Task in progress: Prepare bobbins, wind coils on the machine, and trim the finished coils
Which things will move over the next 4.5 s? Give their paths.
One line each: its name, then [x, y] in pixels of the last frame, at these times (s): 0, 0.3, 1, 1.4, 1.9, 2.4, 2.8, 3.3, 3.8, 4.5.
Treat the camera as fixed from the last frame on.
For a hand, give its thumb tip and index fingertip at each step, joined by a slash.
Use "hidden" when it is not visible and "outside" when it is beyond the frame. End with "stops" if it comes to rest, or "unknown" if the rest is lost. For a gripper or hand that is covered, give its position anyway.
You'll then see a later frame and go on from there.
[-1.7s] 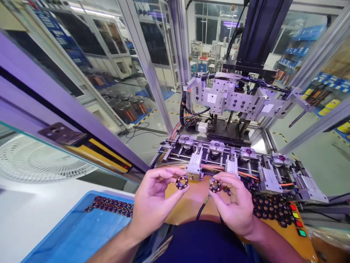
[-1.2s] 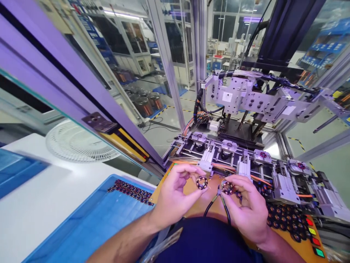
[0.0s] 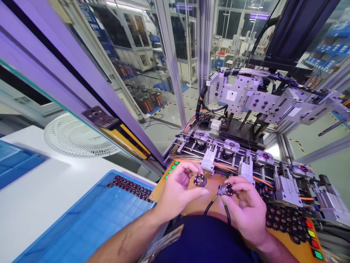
copper-wound stator coil: [200, 180] [199, 174] [201, 177] [184, 186] [189, 186] stops
copper-wound stator coil: [227, 189] [227, 182] [228, 184] [201, 193] [197, 187] stops
red-wound stator coil: [265, 156] [265, 156] [265, 156] [265, 156] [265, 156] [267, 154] [264, 155] [209, 175] [184, 194] [185, 193]
red-wound stator coil: [302, 169] [302, 169] [302, 169] [302, 169] [302, 169] [305, 169] [302, 169] [282, 204] [190, 196] [190, 196]
left hand: [209, 192]/[196, 175] [197, 169]/[199, 171] [199, 173]/[200, 178] [190, 192]/[187, 186] [205, 173]/[204, 165] [266, 164]/[268, 159] [267, 163]/[267, 158] [211, 181]/[216, 184] [182, 203]/[183, 198] [217, 237]/[222, 213]
right hand: [226, 195]/[232, 190] [233, 179]/[226, 180] [232, 180]/[224, 185] [196, 194]/[199, 195] [270, 207]/[267, 196] [301, 174]/[303, 171] [296, 171]/[297, 169] [284, 213]/[280, 209] [203, 210]/[201, 207] [231, 226]/[227, 226]

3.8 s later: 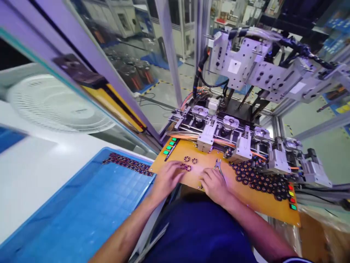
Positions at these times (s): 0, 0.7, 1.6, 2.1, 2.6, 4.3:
black unwound bobbin: hidden [227, 182] [210, 142] [200, 108] stops
left hand: [183, 173]/[183, 169] [218, 195]/[222, 177] [184, 167]/[177, 152] [187, 164]/[179, 151] [188, 165]/[181, 150] unknown
right hand: [202, 179]/[200, 177] [229, 188]/[226, 187] [210, 144]/[210, 147] [196, 108]/[198, 107] [197, 110]/[199, 110] [248, 187]/[244, 183]

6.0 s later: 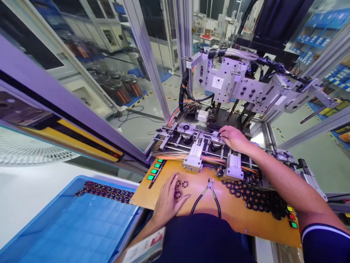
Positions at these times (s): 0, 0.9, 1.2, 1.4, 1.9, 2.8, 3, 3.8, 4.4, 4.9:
black unwound bobbin: hidden hidden hidden hidden [255, 207] [243, 179] [261, 147] [255, 145] stops
left hand: [188, 195]/[178, 175] [181, 193]/[169, 172] [221, 164]/[220, 144] [227, 154]/[225, 140] [223, 205]/[226, 181] [191, 218]/[190, 197] [167, 207]/[163, 193] [169, 202]/[164, 191] [169, 203]/[163, 192] [171, 206]/[165, 194]
right hand: [222, 137]/[218, 139] [261, 183]/[256, 172] [266, 218]/[261, 207] [268, 229]/[263, 218] [253, 214]/[248, 208] [243, 180]/[240, 182] [260, 148]/[257, 149] [255, 147]/[251, 147] [265, 156]/[252, 148] [263, 156]/[252, 147]

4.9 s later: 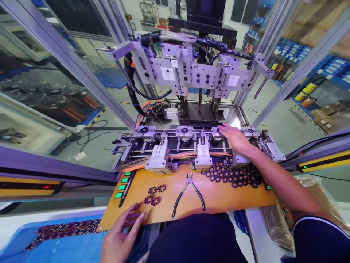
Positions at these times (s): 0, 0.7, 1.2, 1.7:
black unwound bobbin: hidden hidden [246, 192] [225, 207]
left hand: [145, 214]/[139, 205] [221, 144]/[222, 132] [225, 148]/[226, 130] [224, 219]/[227, 195]
right hand: [230, 136]/[218, 130] [253, 194]/[253, 182] [245, 196]/[241, 187] [228, 210]/[225, 210]

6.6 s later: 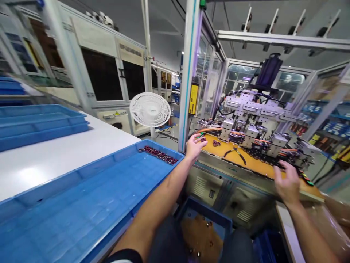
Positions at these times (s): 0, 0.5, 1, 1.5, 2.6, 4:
red-wound stator coil: [200, 140] [213, 212] [219, 204] [215, 203] [223, 202] [229, 215]
left hand: [208, 137]/[206, 134] [213, 221]/[212, 196] [223, 213]/[220, 190] [219, 212]/[215, 190] [222, 210]/[219, 185] [229, 222]/[231, 210]
right hand: [272, 165]/[274, 158] [224, 222]/[218, 224] [230, 218]/[233, 225] [223, 219]/[222, 225] [226, 202]/[227, 207] [232, 211]/[237, 221]

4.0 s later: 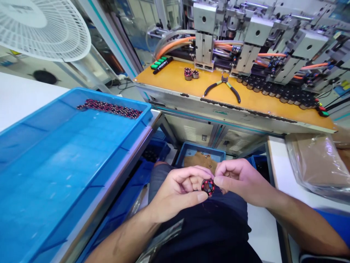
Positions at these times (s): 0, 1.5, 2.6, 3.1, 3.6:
red-wound stator coil: [208, 187] [209, 200] [206, 207] [209, 202] [211, 187]
left hand: [208, 196]/[211, 181] [208, 217]/[214, 193] [205, 232]/[215, 204] [212, 222]/[218, 197] [208, 196]/[215, 181]
right hand: [212, 185]/[222, 189] [216, 190]/[218, 203] [226, 212]/[218, 205] [223, 201]/[216, 204] [226, 192]/[220, 198]

